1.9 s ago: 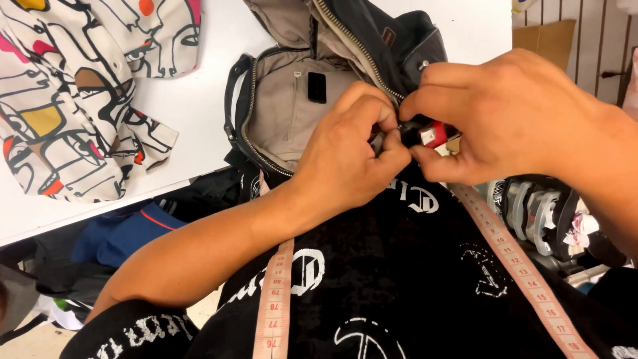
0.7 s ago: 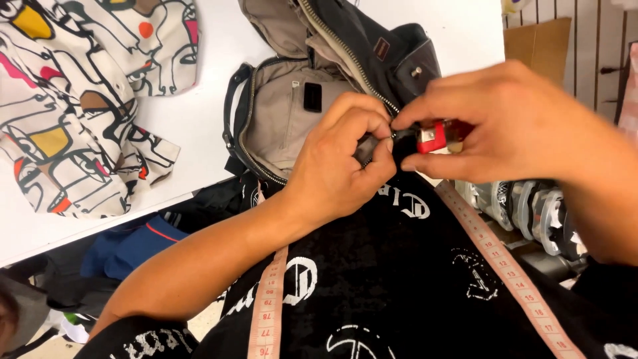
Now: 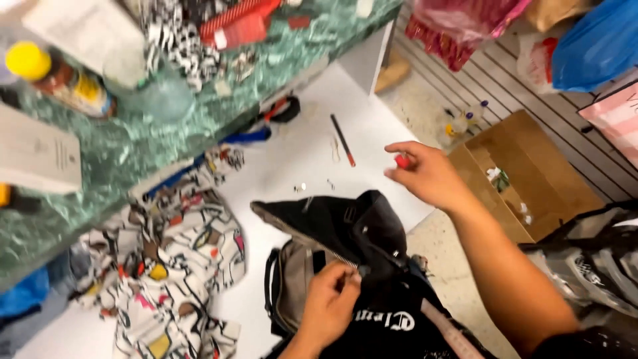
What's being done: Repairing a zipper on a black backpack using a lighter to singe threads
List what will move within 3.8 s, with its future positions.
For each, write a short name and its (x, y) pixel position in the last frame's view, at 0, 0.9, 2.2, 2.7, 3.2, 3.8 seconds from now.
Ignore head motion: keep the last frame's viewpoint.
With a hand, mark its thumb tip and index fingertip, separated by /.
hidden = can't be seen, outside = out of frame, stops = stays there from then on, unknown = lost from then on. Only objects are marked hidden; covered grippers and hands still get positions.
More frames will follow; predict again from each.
black backpack with beige lining: (339, 249) (315, 252) hidden hidden (276, 279) (307, 281)
red lighter: (404, 161) (348, 128) stops
left hand: (356, 275)/(357, 281) (307, 284)/(307, 293) unknown
right hand: (387, 179)/(384, 157) (299, 195)/(291, 183) unknown

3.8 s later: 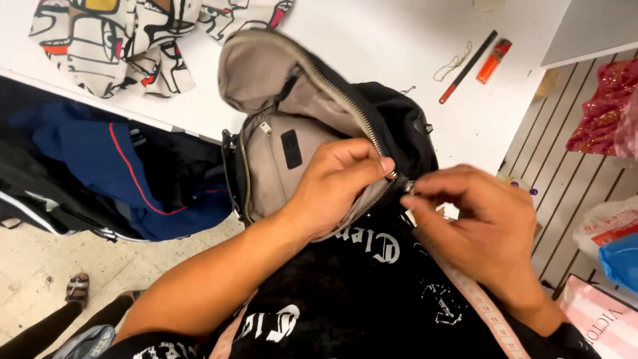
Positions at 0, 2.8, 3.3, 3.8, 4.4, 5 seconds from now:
black backpack with beige lining: (324, 135) hidden (301, 158) (308, 149) (312, 130) (319, 137)
light gray garment: hidden outside outside outside (37, 8) (37, 8)
left hand: (392, 161)/(377, 180) outside unknown

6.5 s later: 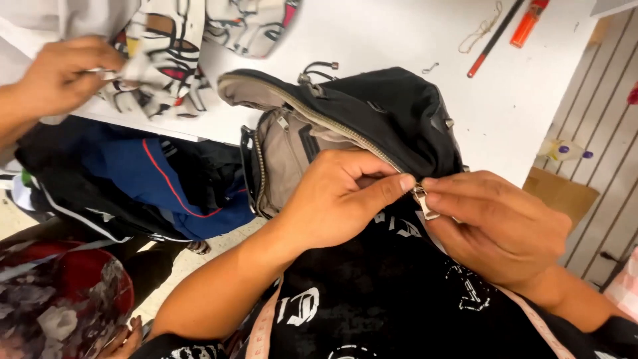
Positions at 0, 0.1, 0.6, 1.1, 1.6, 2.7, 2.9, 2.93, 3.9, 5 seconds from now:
black backpack with beige lining: (349, 130) (348, 132) (329, 116) (334, 119) (329, 125) (325, 121) (327, 120) (327, 120) (330, 123) (330, 127)
left hand: (411, 180)/(407, 193) (413, 181)/(409, 194) (396, 148)/(398, 157) (402, 154)/(400, 159) (408, 182)/(404, 160) (404, 176)/(403, 167) (398, 174)/(394, 169) (398, 175)/(394, 170) (376, 198)/(381, 194) (381, 197)/(373, 196)
right hand: (420, 199)/(430, 200) (424, 202)/(429, 201) (385, 176)/(401, 160) (409, 163)/(420, 153) (408, 157)/(412, 141) (411, 161)/(422, 158) (412, 162)/(420, 156) (412, 163)/(419, 156) (398, 191)/(400, 186) (402, 192)/(403, 191)

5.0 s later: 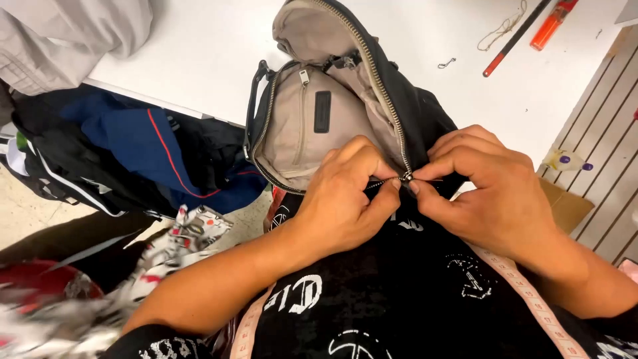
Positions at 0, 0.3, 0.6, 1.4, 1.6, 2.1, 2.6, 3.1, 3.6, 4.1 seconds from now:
left hand: (396, 184)/(388, 182) (400, 180)/(398, 179) (398, 182)/(393, 180) (380, 183)/(371, 190) (381, 184)/(372, 189) (385, 186)/(373, 188) (402, 180)/(398, 182) (399, 178)/(396, 176) (399, 172)/(394, 174) (398, 140)/(383, 161)
right hand: (416, 181)/(418, 180) (417, 182)/(422, 180) (418, 183)/(417, 169) (410, 186)/(404, 180) (412, 185)/(409, 183) (409, 187)/(410, 185) (413, 189)/(414, 175) (414, 186)/(412, 172) (412, 178)/(404, 166) (416, 180)/(410, 170)

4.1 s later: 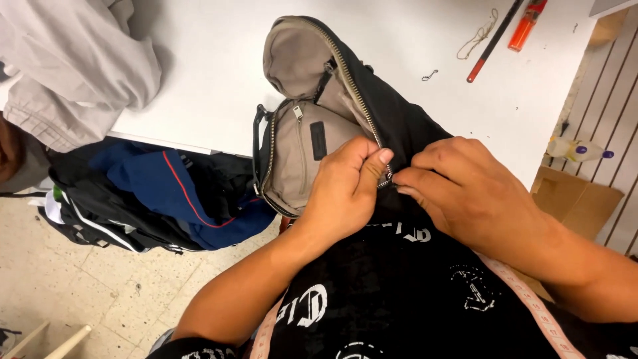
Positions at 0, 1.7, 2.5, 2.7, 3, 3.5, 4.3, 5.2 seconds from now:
black backpack with beige lining: (344, 122) (323, 110) (339, 116) (339, 113) (333, 115) (344, 124) (356, 126) (346, 128)
left hand: (385, 153)/(374, 172) (387, 147)/(397, 144) (399, 170)/(397, 177) (389, 168)/(397, 176) (394, 173)/(392, 184) (386, 185)/(387, 187) (405, 186)/(408, 182) (405, 167)/(375, 189)

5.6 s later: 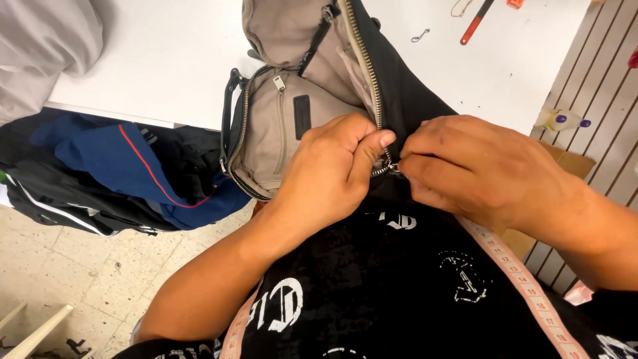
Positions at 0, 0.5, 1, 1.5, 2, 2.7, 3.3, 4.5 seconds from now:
black backpack with beige lining: (327, 95) (328, 92) (334, 87) (345, 89) (345, 81) (347, 77) (354, 76) (358, 149)
left hand: (385, 133)/(365, 155) (388, 151)/(376, 166) (387, 157)/(377, 169) (390, 179)/(388, 183) (402, 162)/(400, 152) (403, 165)/(395, 137) (398, 151)/(383, 151) (221, 97)/(210, 110)
right hand: (406, 171)/(411, 168) (400, 178)/(398, 162) (400, 177)/(402, 166) (404, 181)/(410, 168) (425, 163)/(412, 149) (410, 142)/(392, 133) (402, 181)/(418, 137) (453, 172)/(435, 138)

